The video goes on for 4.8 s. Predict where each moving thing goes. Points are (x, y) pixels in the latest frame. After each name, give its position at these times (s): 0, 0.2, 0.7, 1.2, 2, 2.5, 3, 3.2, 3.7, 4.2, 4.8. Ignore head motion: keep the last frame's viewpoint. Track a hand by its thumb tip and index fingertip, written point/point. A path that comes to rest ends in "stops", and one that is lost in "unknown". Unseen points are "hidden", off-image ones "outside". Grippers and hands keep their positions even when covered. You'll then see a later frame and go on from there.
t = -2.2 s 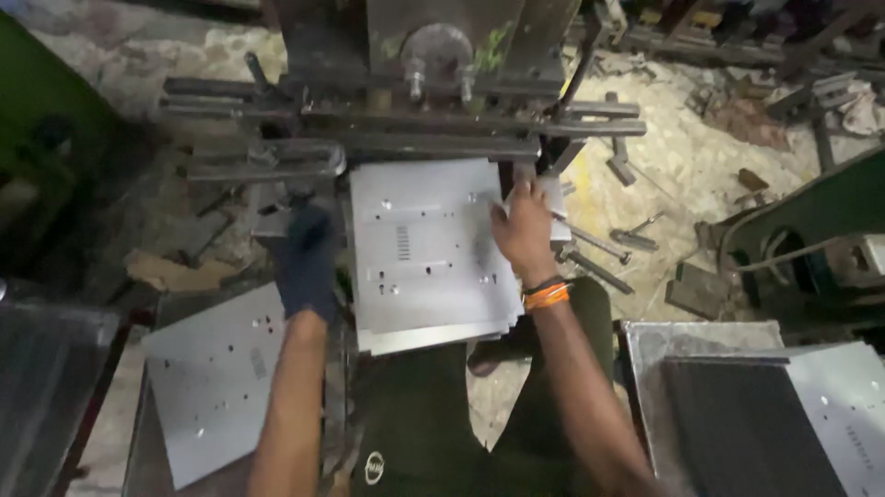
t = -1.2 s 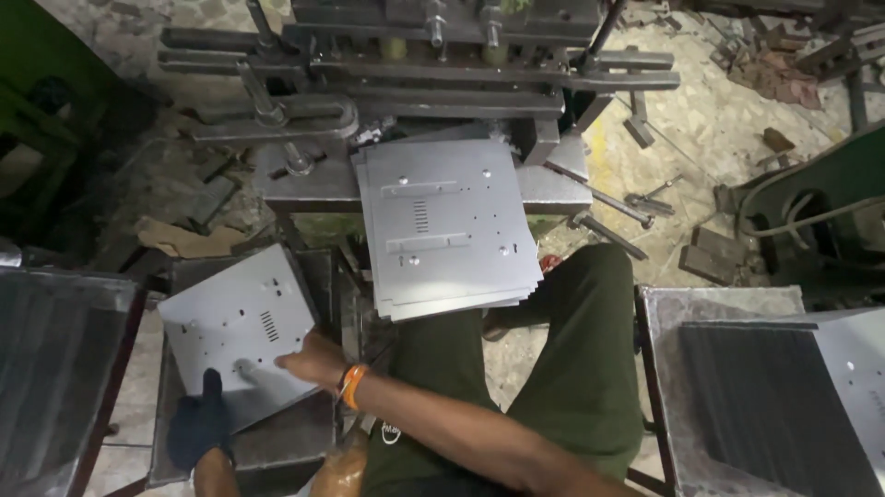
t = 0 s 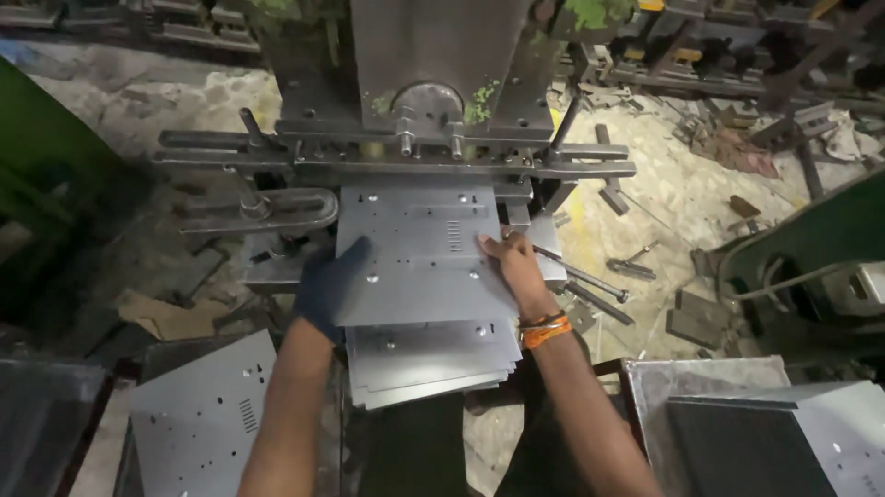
perforated grey metal sheet: (420, 254) (421, 255) (417, 255) (417, 339) (418, 258) (421, 259) (418, 293) stops
perforated grey metal sheet: (207, 421) (207, 421) (207, 421) (207, 421) (207, 421) (207, 421) (207, 421) (202, 446) (204, 430) (244, 393) (430, 257)
left hand: (363, 245)/(370, 240) (359, 244)/(366, 239) (332, 249)/(362, 241) (348, 339)/(351, 315) (352, 246)/(358, 238) (352, 244)/(358, 236) (244, 332)/(233, 317) (186, 416)/(135, 424) (179, 440)/(160, 467) (205, 432)/(212, 413) (367, 249)/(374, 246)
right hand: (485, 238)/(490, 247) (483, 235)/(486, 237) (461, 243)/(499, 220) (390, 320)/(376, 261) (478, 218)/(485, 223) (476, 222)/(476, 226) (415, 267)/(415, 250) (252, 418)/(253, 386) (241, 441)/(255, 419) (323, 403)/(332, 366) (490, 233)/(488, 232)

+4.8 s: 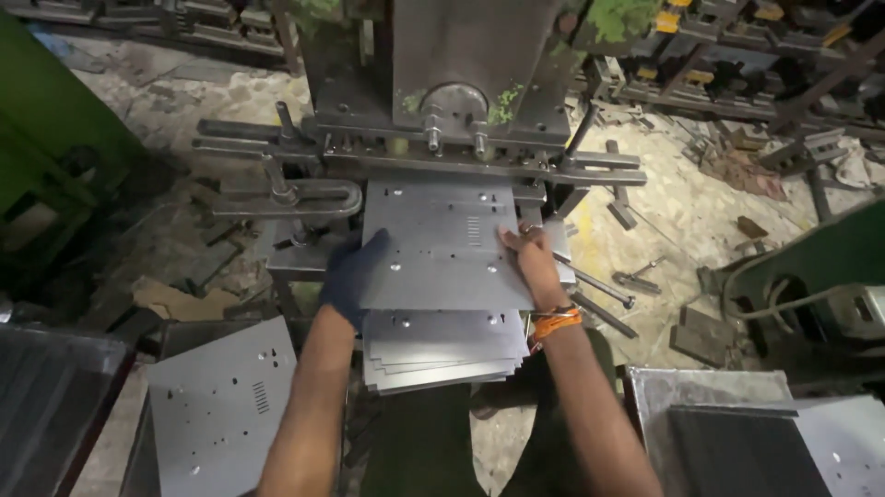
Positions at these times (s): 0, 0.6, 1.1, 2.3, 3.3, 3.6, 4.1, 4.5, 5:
perforated grey metal sheet: (442, 244) (435, 239) (414, 281) (436, 241) (429, 287) stops
perforated grey metal sheet: (221, 407) (221, 407) (221, 407) (221, 407) (221, 407) (223, 409) (215, 409) (201, 409) (383, 335)
left hand: (381, 235)/(387, 233) (369, 233)/(374, 233) (324, 265)/(379, 257) (370, 228)/(381, 213) (243, 335)/(232, 325) (189, 444)/(141, 464) (186, 431)/(168, 458) (166, 441)/(154, 458) (319, 357)/(323, 334)
right hand: (501, 225)/(498, 224) (492, 226)/(491, 225) (452, 253)/(451, 227) (489, 213)/(490, 221) (383, 283)/(385, 264) (277, 403)/(283, 393) (242, 438)/(252, 403) (241, 400)/(246, 381) (450, 330)/(447, 315)

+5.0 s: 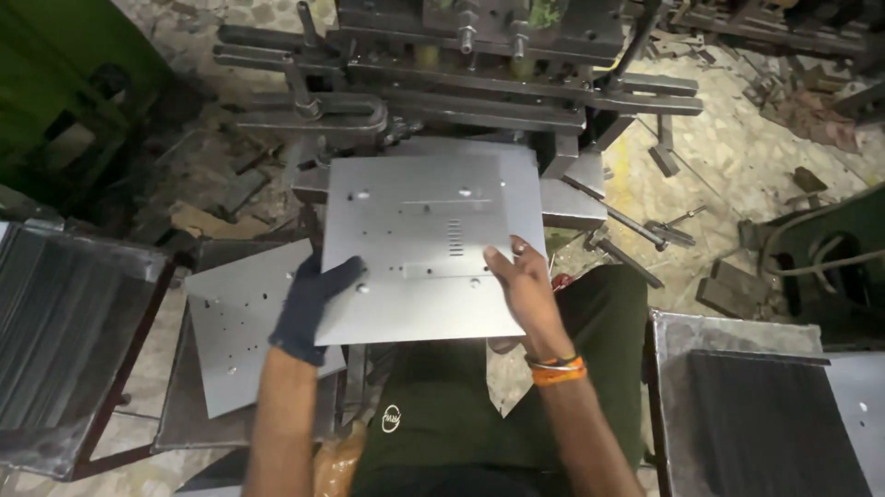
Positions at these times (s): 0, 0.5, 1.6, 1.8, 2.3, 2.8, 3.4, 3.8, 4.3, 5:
perforated grey metal sheet: (418, 248) (484, 194) (476, 157) (474, 162) (459, 230) (487, 189) (475, 154) (472, 155) (452, 222) (452, 222)
perforated grey metal sheet: (249, 326) (249, 326) (249, 326) (249, 326) (249, 326) (249, 326) (249, 326) (249, 326) (249, 326) (249, 304)
left hand: (355, 264)/(358, 244) (429, 199)/(427, 185) (411, 142)/(416, 143) (410, 144)/(413, 139) (356, 172)/(399, 164) (431, 201)/(438, 182) (407, 138)/(417, 131) (402, 139)/(410, 128) (272, 243)/(260, 232) (221, 324)/(211, 334)
right hand: (486, 250)/(483, 237) (550, 204)/(553, 197) (534, 155)/(532, 164) (526, 159)/(530, 166) (465, 195)/(453, 138) (560, 178)/(589, 162) (540, 148)/(535, 144) (535, 152)/(532, 146) (420, 190)/(419, 166) (270, 319)/(288, 296)

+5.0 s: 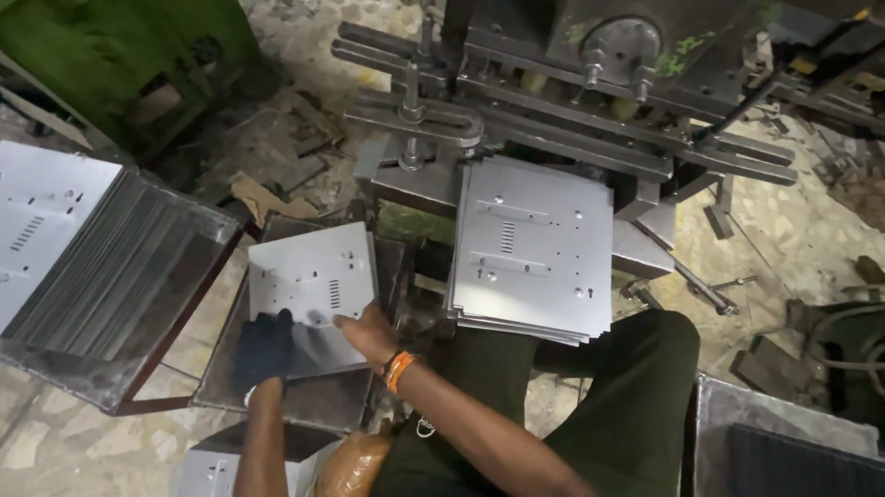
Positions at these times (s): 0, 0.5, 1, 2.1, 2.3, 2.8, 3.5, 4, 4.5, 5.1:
perforated grey metal sheet: (312, 300) (390, 275) (562, 253) (566, 208) (569, 209) (561, 254) (568, 315) (563, 300) (570, 281) (598, 230)
left hand: (284, 313)/(269, 320) (334, 304)/(334, 284) (508, 251)/(504, 247) (507, 180)/(508, 184) (507, 179)/(507, 182) (456, 210)/(509, 222) (509, 300)/(521, 287) (502, 276)/(507, 262) (504, 262)/(512, 254) (539, 214)/(538, 205)
right hand: (333, 319)/(351, 300) (462, 301)/(466, 280) (629, 270)/(624, 259) (627, 214)/(620, 212) (625, 214)/(620, 213) (610, 245)/(633, 230) (547, 286)/(544, 246) (637, 293)/(653, 278) (624, 295)/(629, 275) (655, 240)/(654, 222)

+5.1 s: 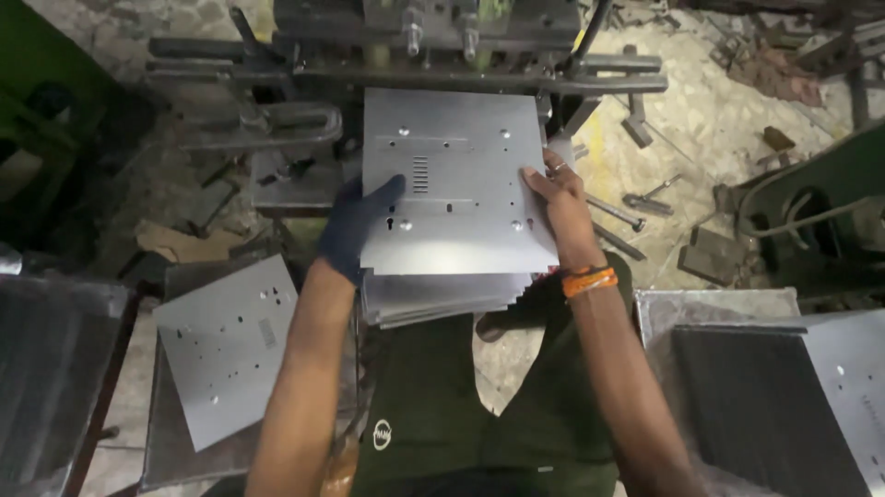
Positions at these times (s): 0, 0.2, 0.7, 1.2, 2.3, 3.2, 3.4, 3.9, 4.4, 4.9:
perforated grey metal sheet: (456, 182) (453, 161) (442, 168) (442, 165) (426, 244) stops
perforated grey metal sheet: (228, 347) (228, 347) (228, 347) (228, 347) (235, 336) (375, 254) (433, 207) (427, 163) stops
left hand: (398, 182)/(403, 170) (395, 152)/(398, 145) (370, 149)/(376, 143) (367, 144)/(373, 140) (206, 354)/(163, 376) (291, 286)/(296, 260) (373, 223)/(374, 198) (361, 147)/(367, 141) (360, 148)/(365, 144) (352, 145)/(367, 146)
right hand: (528, 171)/(526, 151) (522, 147)/(518, 143) (504, 143)/(498, 133) (503, 144)/(497, 132) (268, 350)/(269, 328) (431, 237)/(429, 233) (505, 196)/(502, 187) (497, 146)/(501, 153) (491, 142)/(488, 141) (472, 147)/(500, 141)

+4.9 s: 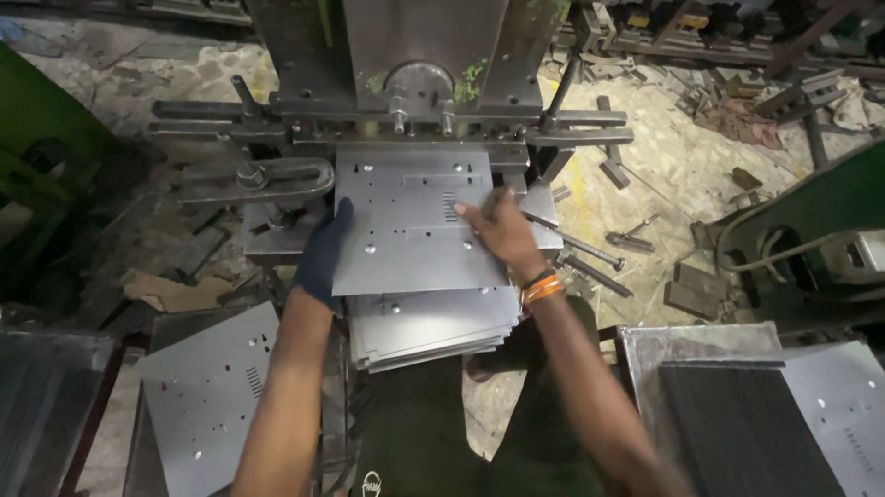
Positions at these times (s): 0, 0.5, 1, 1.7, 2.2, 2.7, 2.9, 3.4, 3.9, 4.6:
perforated grey metal sheet: (418, 221) (436, 299) (429, 220) (418, 217) (412, 262) (400, 289) stops
perforated grey metal sheet: (212, 393) (212, 393) (212, 393) (212, 393) (212, 393) (220, 396) (217, 398) (205, 376) (421, 260) (418, 221)
left hand: (348, 205)/(362, 204) (347, 287)/(370, 278) (372, 216)/(381, 209) (346, 209)/(356, 206) (331, 247)/(330, 241) (170, 410)/(132, 428) (184, 417)/(152, 444) (144, 401)/(166, 424) (368, 275)/(369, 260) (353, 214)/(358, 210)
right hand: (461, 206)/(488, 200) (417, 284)/(392, 227) (501, 221)/(502, 213) (485, 211)/(487, 201) (485, 235)/(499, 212) (268, 389)/(280, 369) (254, 409)/(267, 384) (253, 390)/(261, 366) (482, 253)/(478, 240) (474, 201)/(479, 198)

